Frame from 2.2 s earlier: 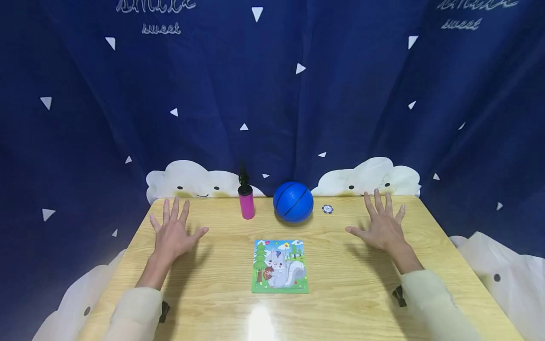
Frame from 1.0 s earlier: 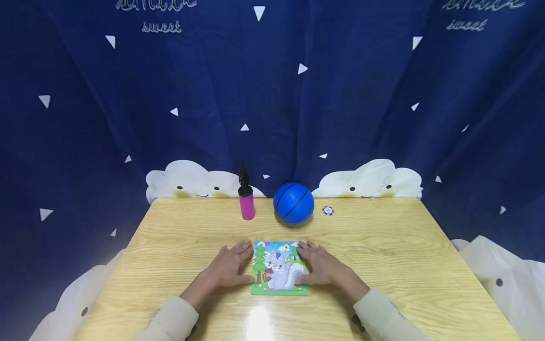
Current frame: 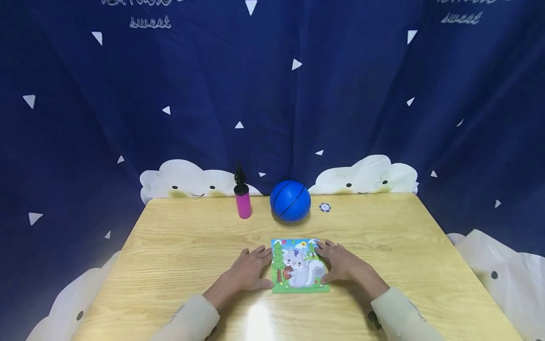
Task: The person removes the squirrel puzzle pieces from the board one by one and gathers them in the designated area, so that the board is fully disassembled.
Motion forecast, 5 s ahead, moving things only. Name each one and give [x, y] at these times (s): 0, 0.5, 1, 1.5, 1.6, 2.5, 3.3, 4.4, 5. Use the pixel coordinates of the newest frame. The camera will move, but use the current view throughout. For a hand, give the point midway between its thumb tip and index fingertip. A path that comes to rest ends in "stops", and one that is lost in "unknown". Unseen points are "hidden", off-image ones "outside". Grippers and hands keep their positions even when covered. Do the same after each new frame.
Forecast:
puzzle piece with sun and small trees: [312, 247] [312, 247] [312, 247] [312, 247] [312, 247] [323, 239] [324, 241] [321, 244] [301, 243]
left hand: [276, 269] [283, 266] [297, 251] [310, 245] [313, 245] [318, 246] [319, 249] [321, 239] [302, 236]
right hand: [320, 265] [327, 262] [327, 267] [319, 276] stops

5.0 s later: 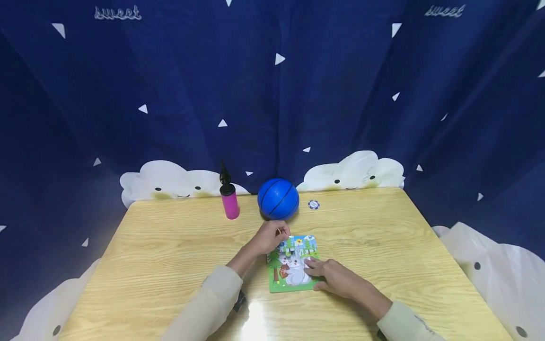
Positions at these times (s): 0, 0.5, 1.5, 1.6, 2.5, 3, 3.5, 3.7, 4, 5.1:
puzzle piece with sun and small trees: [288, 245] [253, 246] [242, 248] stops
left hand: [290, 236] [255, 236] [244, 239] [245, 239] [288, 244] [298, 248] [299, 251] [300, 251] [300, 251] [299, 247]

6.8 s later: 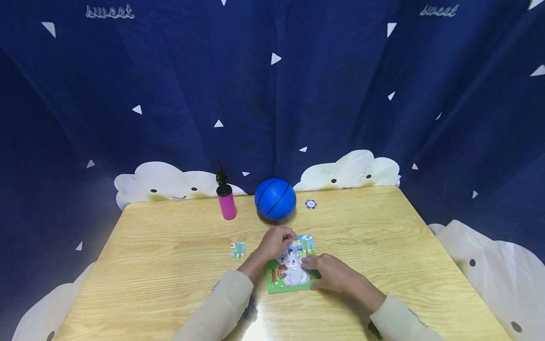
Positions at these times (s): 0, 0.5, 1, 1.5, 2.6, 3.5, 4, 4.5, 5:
puzzle piece with sky and squirrel ear: [293, 244] [292, 245] [274, 241] [230, 243] [221, 249] [215, 250] stops
left hand: [297, 240] [296, 239] [278, 234] [234, 234] [224, 241] [269, 243] [279, 247] [279, 252] [280, 246]
right hand: [308, 275] [303, 274] [302, 275] [302, 276] [303, 276] [297, 275] [289, 275] stops

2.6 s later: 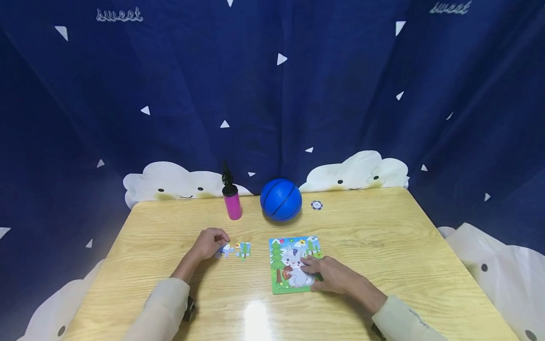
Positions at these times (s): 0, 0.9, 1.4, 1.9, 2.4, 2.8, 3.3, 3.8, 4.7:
puzzle piece with large treetop: [278, 247] [278, 247] [278, 247] [278, 248] [280, 247] [281, 247] [278, 248] [257, 246] [210, 251]
left hand: [229, 241] [275, 244] [284, 248] [285, 253] [285, 246] [284, 240] [282, 237] [262, 235] [214, 242]
right hand: [308, 277] [302, 277] [294, 276] stops

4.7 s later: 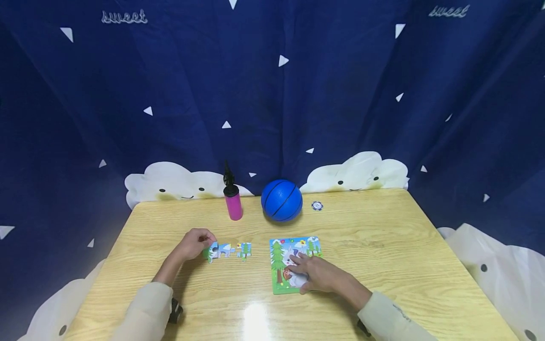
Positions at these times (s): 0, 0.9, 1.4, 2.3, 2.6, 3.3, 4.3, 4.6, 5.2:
left hand: [215, 242] [209, 241] [235, 238] [301, 254] [309, 255] stops

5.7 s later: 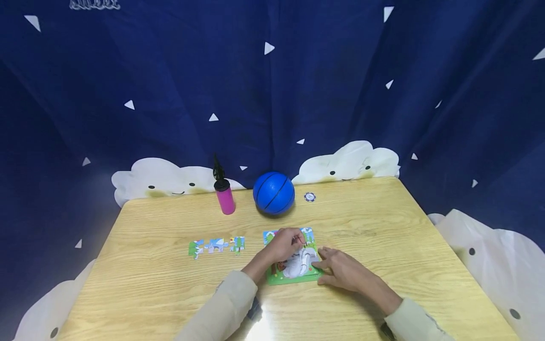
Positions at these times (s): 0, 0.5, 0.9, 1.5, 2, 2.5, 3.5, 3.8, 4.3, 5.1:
puzzle piece with squirrel tail: [308, 254] [306, 250] [270, 244] [236, 263] [237, 265] [232, 263] stops
left hand: [305, 244] [303, 240] [268, 236] [236, 254] [237, 256] [245, 252] [288, 248] [289, 247] [290, 246] [291, 242]
right hand: [318, 272] [317, 274] [315, 274] [315, 275] [315, 276] [315, 273] [307, 270] stops

